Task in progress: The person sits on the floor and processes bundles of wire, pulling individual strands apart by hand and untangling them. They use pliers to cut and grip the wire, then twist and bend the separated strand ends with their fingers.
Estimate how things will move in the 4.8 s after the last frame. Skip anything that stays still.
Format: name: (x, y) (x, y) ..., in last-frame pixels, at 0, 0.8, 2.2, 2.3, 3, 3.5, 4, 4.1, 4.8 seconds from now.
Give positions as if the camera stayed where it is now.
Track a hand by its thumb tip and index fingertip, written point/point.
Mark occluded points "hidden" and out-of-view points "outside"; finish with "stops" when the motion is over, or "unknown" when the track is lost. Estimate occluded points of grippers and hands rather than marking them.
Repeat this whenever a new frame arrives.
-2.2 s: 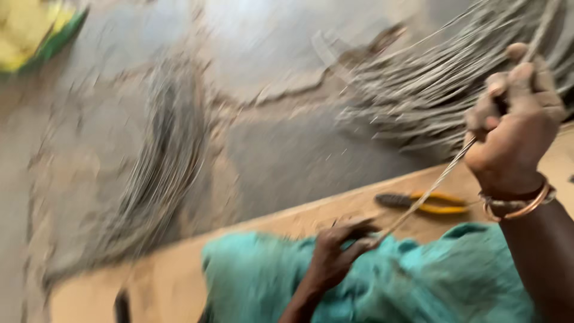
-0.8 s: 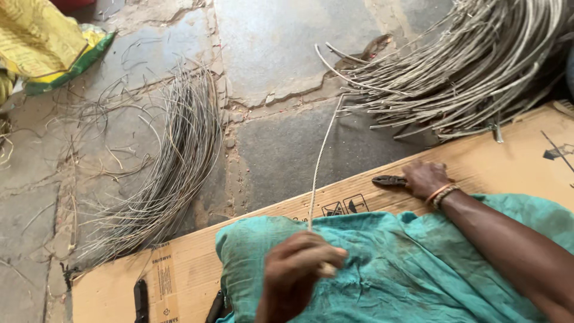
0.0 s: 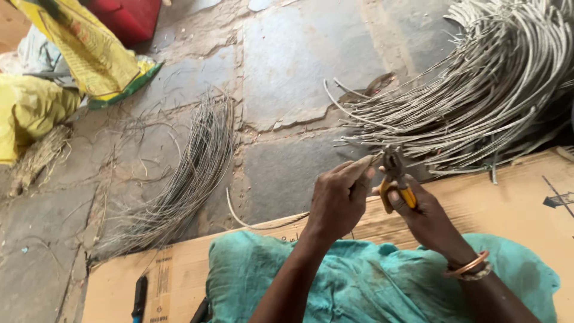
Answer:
twisted multi-strand metal cable: (303, 216) (295, 195) (193, 196) (181, 208) (183, 222) (227, 267) (243, 265) (252, 253) (276, 216)
yellow-handled pliers: (396, 179) (395, 157) (399, 169) (380, 167) (418, 159) (382, 156) (360, 174) (367, 169) (389, 155)
left hand: (372, 169)/(373, 155) (367, 138)/(368, 125) (242, 195)/(204, 214) (239, 193)/(204, 208) (153, 265)/(150, 277) (148, 295)/(135, 301) (318, 184)/(308, 178) (326, 164)/(315, 161) (324, 152)/(330, 160)
right hand: (391, 195)/(382, 175) (390, 169)/(386, 147) (392, 163)/(398, 154) (361, 172)/(374, 172) (386, 156)/(405, 156) (366, 174)/(378, 184) (348, 187)/(360, 189) (355, 185)/(365, 180) (399, 164)/(397, 158)

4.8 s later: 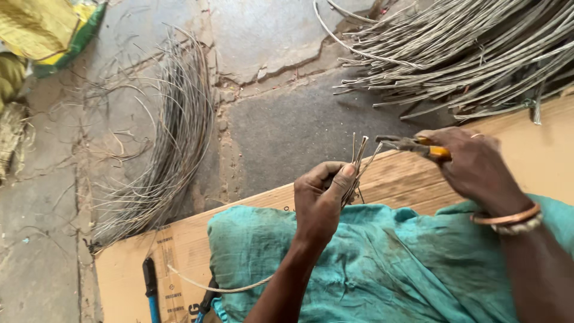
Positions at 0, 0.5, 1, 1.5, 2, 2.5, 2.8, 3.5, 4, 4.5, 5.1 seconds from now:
twisted multi-strand metal cable: (300, 251) (298, 255) (301, 252) (320, 244) (333, 240) (333, 239) (323, 245) (313, 252) (313, 260) (346, 239) (342, 246)
yellow-handled pliers: (423, 148) (478, 156) stops
left hand: (350, 166)/(357, 172) (368, 164)/(372, 169) (371, 160)/(375, 166) (383, 165)/(379, 168) (392, 167)/(386, 169) (388, 160)/(385, 166) (386, 161)/(386, 167) (389, 164)/(392, 171) (386, 162)/(394, 169) (398, 150)/(391, 148) (402, 144)/(396, 154)
right hand: (432, 154)/(429, 143) (395, 150)/(393, 146) (390, 160)/(393, 146) (393, 163)/(400, 136) (400, 159)/(401, 155) (400, 156)/(407, 150) (399, 161)/(402, 150) (400, 163)/(401, 150) (403, 163)/(401, 153) (404, 163)/(402, 155) (406, 167)/(404, 154)

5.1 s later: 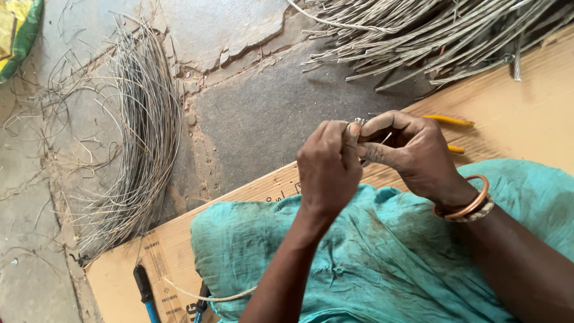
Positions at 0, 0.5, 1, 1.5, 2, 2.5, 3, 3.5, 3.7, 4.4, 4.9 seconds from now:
twisted multi-strand metal cable: (300, 247) (299, 248) (307, 248) (298, 253) (291, 260) (287, 269) (290, 272) (283, 274) (283, 276) (295, 277) (316, 207)
left hand: (355, 124)/(351, 137) (359, 133)/(345, 143) (355, 136)/(341, 141) (347, 136)/(350, 137) (340, 138)/(355, 147) (355, 143)/(358, 151) (358, 143)/(368, 150) (356, 142)/(354, 141) (365, 152)/(359, 141) (363, 150)/(361, 148) (407, 110)/(399, 110)
right hand: (365, 149)/(362, 134) (360, 150)/(363, 129) (360, 155)/(357, 131) (360, 153)/(365, 120) (361, 151)/(370, 126) (370, 145)/(369, 129) (374, 143)/(378, 126) (374, 142)/(385, 106) (376, 140)/(385, 107) (377, 145)/(372, 128) (436, 112)/(437, 103)

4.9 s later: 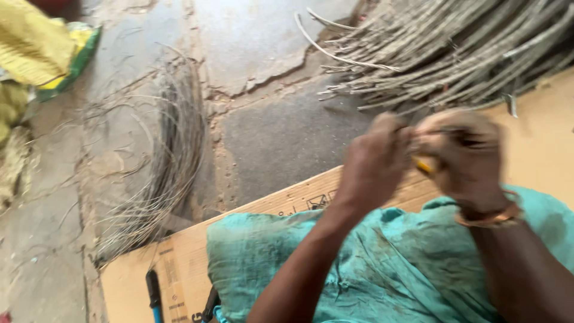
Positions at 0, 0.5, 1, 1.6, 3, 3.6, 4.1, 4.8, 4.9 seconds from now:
twisted multi-strand metal cable: (327, 211) (346, 212) (361, 209) (366, 194) (373, 180) (393, 174) (417, 150) (410, 150) (395, 143)
left hand: (407, 131)/(401, 131) (430, 119)/(437, 127) (437, 136)/(432, 125) (425, 125)/(431, 130) (411, 143)/(407, 146) (424, 144)/(427, 153) (421, 130)/(421, 144) (414, 152)/(410, 145) (399, 135)/(399, 137)
right hand: (431, 134)/(432, 126) (465, 118)/(462, 102) (457, 110)/(459, 107) (447, 115)/(426, 107) (465, 105)/(456, 107) (445, 114)/(435, 117) (470, 112)/(461, 110) (444, 110)/(433, 108) (446, 110)/(437, 108)

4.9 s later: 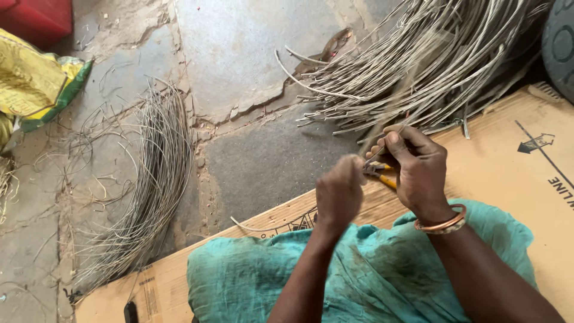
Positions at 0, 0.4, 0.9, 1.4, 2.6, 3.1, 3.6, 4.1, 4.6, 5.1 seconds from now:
twisted multi-strand metal cable: (354, 165) (366, 157) (377, 155) (388, 143) (374, 159) (382, 143) (397, 144) (373, 130) (393, 142) (408, 133)
left hand: (357, 158)/(359, 159) (366, 161)/(370, 169) (366, 158)/(372, 166) (376, 157)/(374, 160) (358, 141)/(366, 150) (372, 162)/(371, 160) (369, 149)/(376, 159) (358, 153)/(358, 149) (374, 157)/(373, 154) (365, 141)/(374, 158)
right hand: (392, 135)/(385, 134) (395, 130)/(381, 124) (410, 124)/(400, 122) (401, 124)/(391, 127) (412, 134)/(406, 136) (396, 119)/(385, 113) (441, 109)/(427, 100) (401, 126)/(394, 124) (398, 118)/(386, 112) (406, 131)/(393, 132)

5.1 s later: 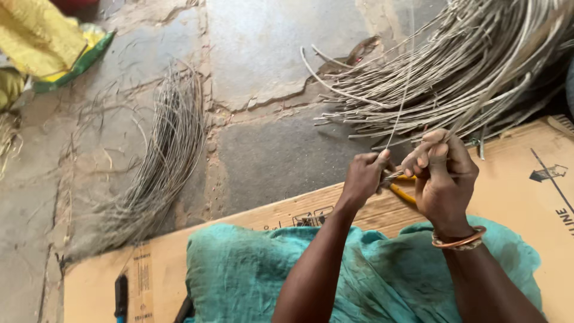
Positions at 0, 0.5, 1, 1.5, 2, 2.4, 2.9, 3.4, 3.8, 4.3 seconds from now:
twisted multi-strand metal cable: (435, 148) (450, 171) (413, 116) (444, 132) (458, 137) (462, 134) (475, 145) (473, 144) (466, 134) (465, 129)
left hand: (387, 150)/(393, 169) (392, 177)/(392, 161) (381, 153)/(382, 162) (397, 174)/(396, 179) (394, 194)/(392, 179) (394, 178)/(393, 181) (393, 177)/(393, 193) (392, 196)/(387, 198) (376, 189)/(381, 203) (362, 203)/(360, 192)
right hand: (438, 145)/(424, 144) (436, 134)/(430, 124) (428, 145)/(418, 145) (436, 133)/(429, 122) (455, 132)/(452, 123) (453, 134)/(448, 127) (498, 127)/(488, 121) (495, 129)/(492, 124) (474, 119)/(461, 129) (481, 118)/(476, 109)

